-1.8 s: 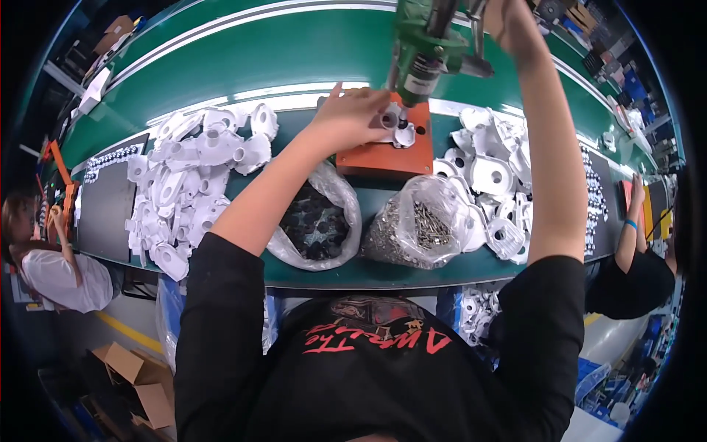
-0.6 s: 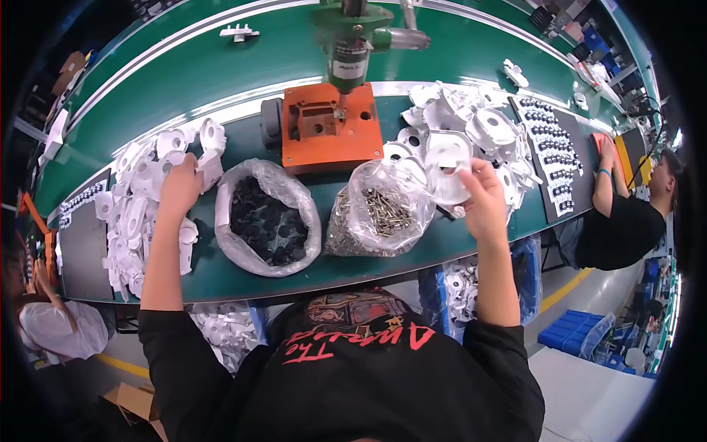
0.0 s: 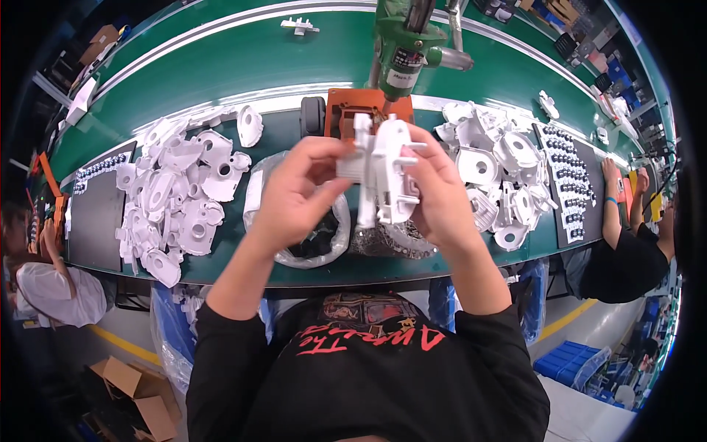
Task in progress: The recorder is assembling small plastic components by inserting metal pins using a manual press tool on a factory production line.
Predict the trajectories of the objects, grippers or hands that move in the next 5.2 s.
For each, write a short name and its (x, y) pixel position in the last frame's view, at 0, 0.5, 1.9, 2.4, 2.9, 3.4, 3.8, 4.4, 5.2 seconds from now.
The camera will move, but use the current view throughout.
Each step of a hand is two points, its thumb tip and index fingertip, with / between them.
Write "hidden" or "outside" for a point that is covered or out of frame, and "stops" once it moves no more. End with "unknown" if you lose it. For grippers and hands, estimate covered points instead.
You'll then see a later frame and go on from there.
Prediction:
white plastic housing half with collar: (358, 166) (342, 160) (366, 122) (367, 123) (366, 124) (363, 123) (363, 123) (363, 123) (374, 122)
white plastic housing cover: (393, 169) (373, 178) (368, 127) (369, 129) hidden hidden hidden hidden hidden
small black plastic cap: hidden hidden hidden hidden hidden hidden (304, 207) (373, 95) (382, 122)
small metal pin: hidden hidden hidden hidden hidden (415, 213) (413, 215) (442, 147) (387, 114)
left hand: (341, 182)/(340, 147) (356, 184)/(350, 149) (352, 136)/(356, 131) (353, 141)/(355, 136) (350, 144)/(360, 130) (306, 234)/(305, 222) (304, 215)/(303, 203) (372, 88)/(366, 87) (367, 113)/(361, 98)
right hand: (405, 154)/(392, 123) (387, 162)/(379, 140) (416, 225)/(414, 216) (417, 226)/(413, 218) (415, 223)/(411, 215) (424, 216)/(419, 208) (425, 215)/(417, 207) (451, 155)/(444, 145) (389, 116)/(391, 112)

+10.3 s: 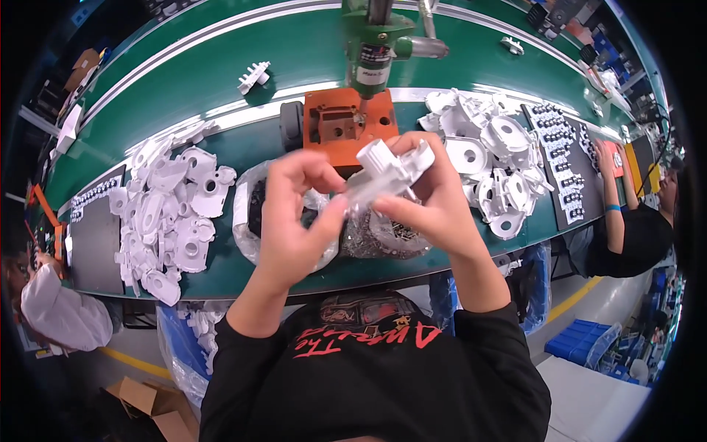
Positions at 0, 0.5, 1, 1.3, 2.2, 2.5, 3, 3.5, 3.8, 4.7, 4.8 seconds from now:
white plastic housing half with collar: (383, 171) (343, 121) (348, 116) (342, 112) (340, 124) stops
white plastic housing cover: (392, 183) (346, 130) (350, 125) (346, 119) hidden hidden hidden hidden hidden hidden hidden
small black plastic cap: hidden hidden hidden hidden hidden hidden hidden (281, 219) (302, 181) (360, 118) (361, 117)
small metal pin: hidden hidden hidden hidden hidden hidden (393, 204) (395, 203) (400, 202) (461, 153) (458, 149)
left hand: (347, 203)/(333, 156) (323, 144)/(318, 134) (333, 136)/(336, 128) (337, 134)/(340, 126) (296, 234)/(296, 217) (288, 230)/(287, 216) (286, 226)/(286, 219) (272, 219)/(283, 218) (298, 181)/(303, 173) (360, 111)/(364, 106) (358, 110)/(363, 106)
right hand: (375, 215)/(385, 148) (407, 230)/(402, 209) (399, 226)/(396, 209) (399, 226)/(397, 209) (398, 217)/(397, 209) (401, 210)/(397, 202) (402, 209)/(399, 200) (403, 210)/(401, 200) (408, 209)/(406, 199) (471, 157)/(463, 145) (467, 153)/(459, 141)

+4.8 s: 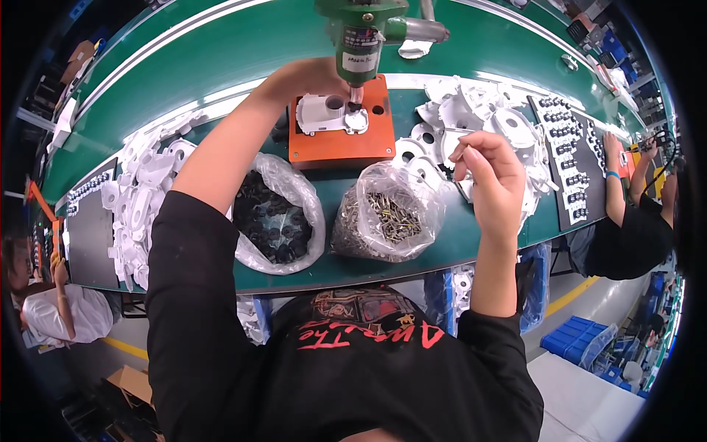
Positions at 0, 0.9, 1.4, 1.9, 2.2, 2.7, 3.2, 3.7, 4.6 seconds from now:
white plastic housing half with collar: (330, 114) (333, 111) (330, 110) (338, 110) (332, 110) (338, 115) (308, 96) (252, 65) (316, 63)
white plastic housing cover: hidden hidden hidden hidden hidden hidden (307, 102) (251, 65) (316, 63)
small metal pin: (457, 147) (357, 100) (355, 107) hidden hidden hidden hidden hidden hidden
press lever with red knob: (426, 9) (426, 9) (426, 9) (435, 1) outside (465, 129) outside stops
left hand: (351, 98)/(357, 95) (341, 148)/(336, 122) (352, 161)/(340, 117) (362, 161)/(354, 120) (364, 161)/(357, 120) (354, 130)/(340, 90) (320, 97)/(306, 62) (250, 72)/(236, 55) (179, 242)/(167, 224)
right hand: (467, 151)/(459, 138) (357, 97)/(359, 94) (364, 116)/(361, 104) outside outside (559, 71)/(475, 69) (497, 44)/(481, 30) (513, 194)/(522, 171) (548, 182)/(545, 173)

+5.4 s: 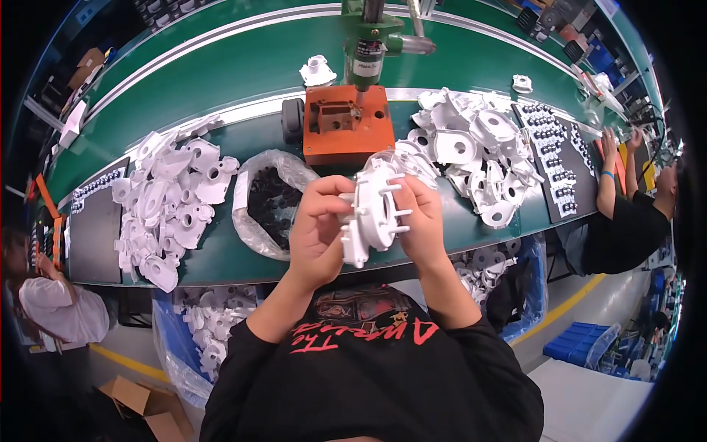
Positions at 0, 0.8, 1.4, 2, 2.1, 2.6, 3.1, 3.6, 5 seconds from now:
white plastic housing half with collar: (355, 221) (324, 176) (337, 118) stops
white plastic housing cover: (380, 207) (333, 178) (346, 122) (342, 118) (345, 120) hidden hidden hidden hidden
small black plastic cap: hidden hidden hidden hidden hidden hidden hidden (266, 195) (358, 114)
small metal pin: hidden hidden hidden hidden hidden hidden (388, 193) (393, 196) (425, 126)
left hand: (356, 228)/(348, 202) (320, 214)/(314, 171) (328, 129)/(331, 119) (333, 130)/(332, 124) (336, 131)/(333, 127) (331, 131)/(334, 122) (273, 210)/(268, 202) (269, 203)/(264, 195) (354, 107)/(349, 102)
right hand: (400, 183)/(382, 188) (360, 190)/(368, 158) (399, 212)/(390, 194) (389, 213)/(383, 197) (390, 214)/(384, 198) (390, 208)/(387, 198) (394, 196)/(393, 188) (400, 197)/(397, 191) (432, 129)/(427, 123)

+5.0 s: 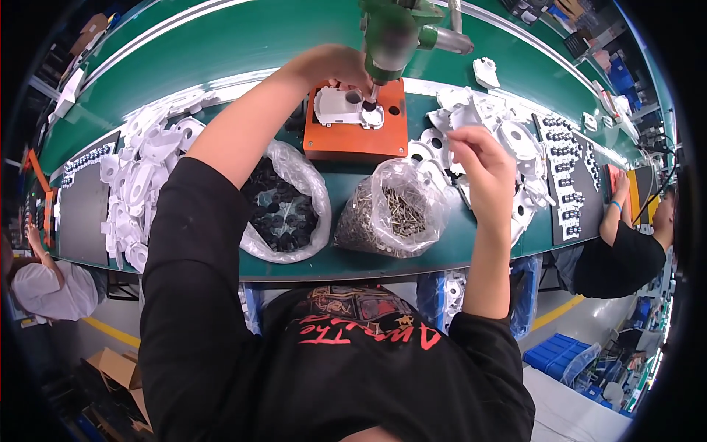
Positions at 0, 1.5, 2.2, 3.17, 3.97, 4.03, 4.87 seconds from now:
white plastic housing half with collar: (347, 107) (359, 107) (366, 106) (371, 107) (287, 65) (286, 52) (286, 71)
small metal pin: (446, 136) (369, 107) hidden hidden hidden hidden hidden
press lever with red knob: (456, 14) (456, 14) outside (571, 111) (456, 1) stops
left hand: (366, 97)/(360, 90) (340, 155)/(341, 117) (341, 155)/(341, 116) (342, 118)/(331, 91) (307, 68)/(286, 46) (306, 64)/(286, 42) (201, 197)/(188, 176)
right hand: (454, 141)/(450, 132) (371, 132)/(368, 114) outside (493, 31)/(452, 31) (495, 141)/(495, 128) (487, 154)/(490, 135) (489, 165)/(504, 123)

